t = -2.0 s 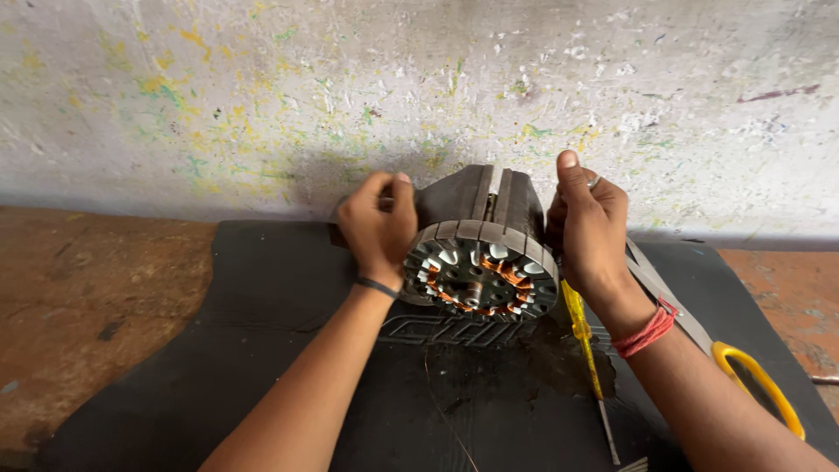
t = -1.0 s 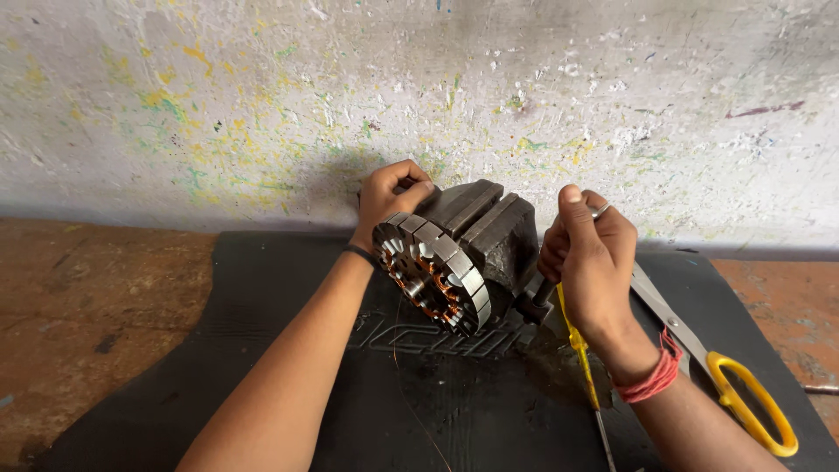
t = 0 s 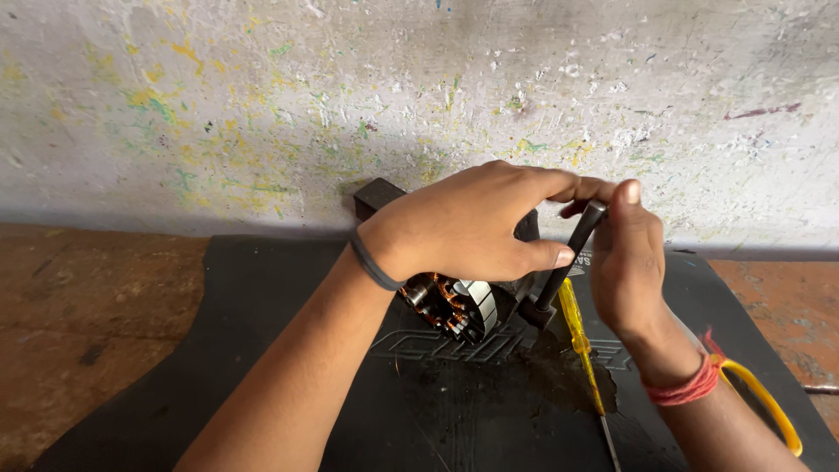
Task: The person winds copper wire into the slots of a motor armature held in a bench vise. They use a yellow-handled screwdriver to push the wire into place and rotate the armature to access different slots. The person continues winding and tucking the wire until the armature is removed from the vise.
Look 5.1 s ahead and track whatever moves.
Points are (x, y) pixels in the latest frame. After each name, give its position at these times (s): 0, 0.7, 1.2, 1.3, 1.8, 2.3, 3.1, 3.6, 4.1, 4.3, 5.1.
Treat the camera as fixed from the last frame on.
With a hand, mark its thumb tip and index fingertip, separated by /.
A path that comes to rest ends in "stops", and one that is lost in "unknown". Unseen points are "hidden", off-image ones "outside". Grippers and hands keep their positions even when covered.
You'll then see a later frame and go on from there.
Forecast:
motor armature with copper windings: (443, 302) (443, 302) (443, 302) (443, 302) (443, 302) (443, 302) (443, 302) (443, 302) (428, 296) (423, 297) (419, 300)
dark metal bench vise: (505, 256) (481, 236) (480, 236) (479, 233) (473, 230) (477, 233) (478, 229) (492, 238) (495, 241) (491, 238) (481, 237)
left hand: (573, 258)/(607, 191) (480, 190)/(469, 212) (475, 181)/(461, 202) (474, 181)/(466, 196) (478, 180)/(467, 196) (472, 182)/(465, 191) (466, 177)/(471, 179) (497, 264)/(530, 188) (418, 306)/(484, 261) (419, 303)/(469, 271) (424, 304)/(469, 274)
right hand: (628, 184)/(558, 192) (499, 270)/(561, 202) (475, 263)/(564, 227) (473, 260)/(565, 229) (485, 268)/(511, 282) (494, 281)/(524, 296) (504, 287)/(533, 296) (530, 268)/(526, 276) (506, 325)/(511, 307) (502, 305)/(513, 297) (503, 300)/(516, 294)

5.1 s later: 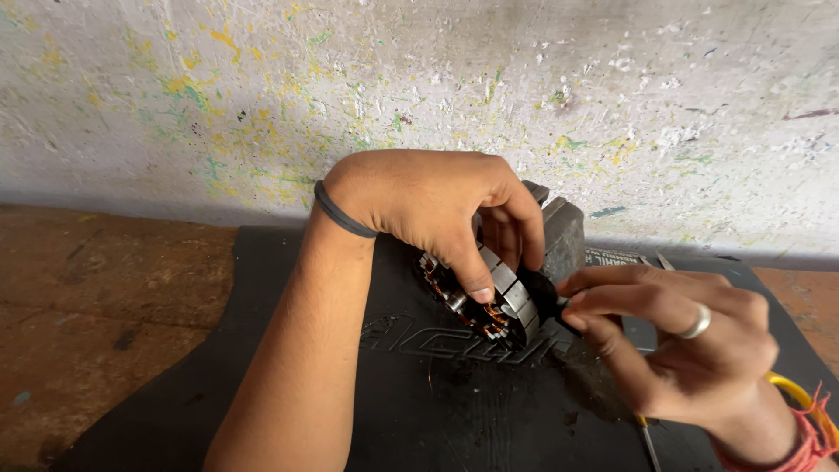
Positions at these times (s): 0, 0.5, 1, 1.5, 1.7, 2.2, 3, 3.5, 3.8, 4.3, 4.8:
motor armature with copper windings: (477, 299) (479, 285) (495, 284) (497, 291) (503, 293) (499, 302) (465, 324) (445, 353) (419, 332) (398, 337) (371, 336)
dark metal bench vise: (551, 236) (545, 236) (537, 221) (536, 229) (537, 230) (535, 231) (527, 230) (524, 229) (519, 234) (535, 236) (536, 231)
left hand: (482, 304)/(529, 273) (527, 213)/(552, 153) (464, 235)/(471, 244) (469, 204)/(460, 250) (486, 210)/(463, 257) (468, 204)/(462, 249) (458, 236)/(420, 268) (464, 264)/(414, 282) (450, 264)/(411, 270) (432, 286)/(398, 300) (418, 261)/(397, 281)
right hand: (571, 304)/(590, 298) (538, 330)/(583, 279) (514, 319)/(578, 292) (526, 336)/(560, 327) (536, 333)/(558, 320) (482, 447)/(510, 429) (586, 242)/(607, 204) (530, 293)/(585, 201) (544, 299)/(575, 215) (583, 268)/(579, 171) (475, 330)/(486, 277)

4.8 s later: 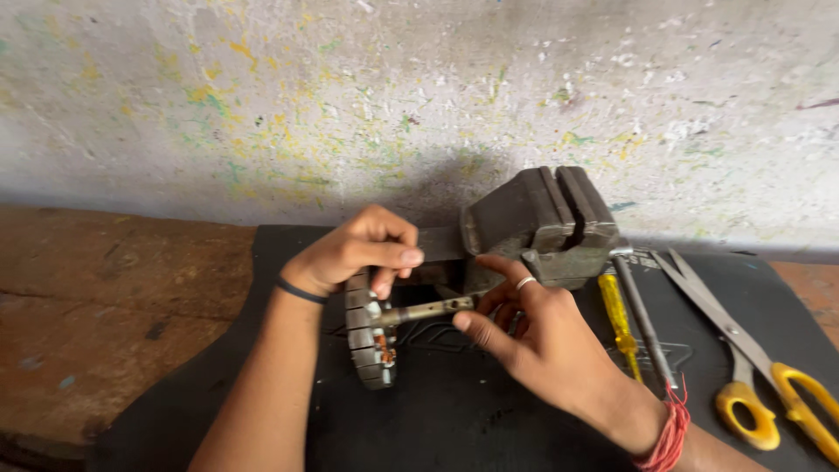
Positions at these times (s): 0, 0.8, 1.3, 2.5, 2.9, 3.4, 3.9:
motor armature with copper windings: (371, 325) (518, 383) (475, 381) (467, 376) stops
left hand: (416, 256)/(398, 276) (491, 331)/(494, 300) (490, 381)/(539, 328) (458, 340)/(527, 302) (457, 343)/(525, 307) (458, 341)/(529, 305) (457, 345)/(531, 304)
right hand: (471, 323)/(483, 273) (513, 310)/(509, 304) (551, 268)/(550, 269) (513, 383)/(513, 376) (474, 422)/(473, 397) (472, 426)/(472, 413) (477, 428)/(477, 418)

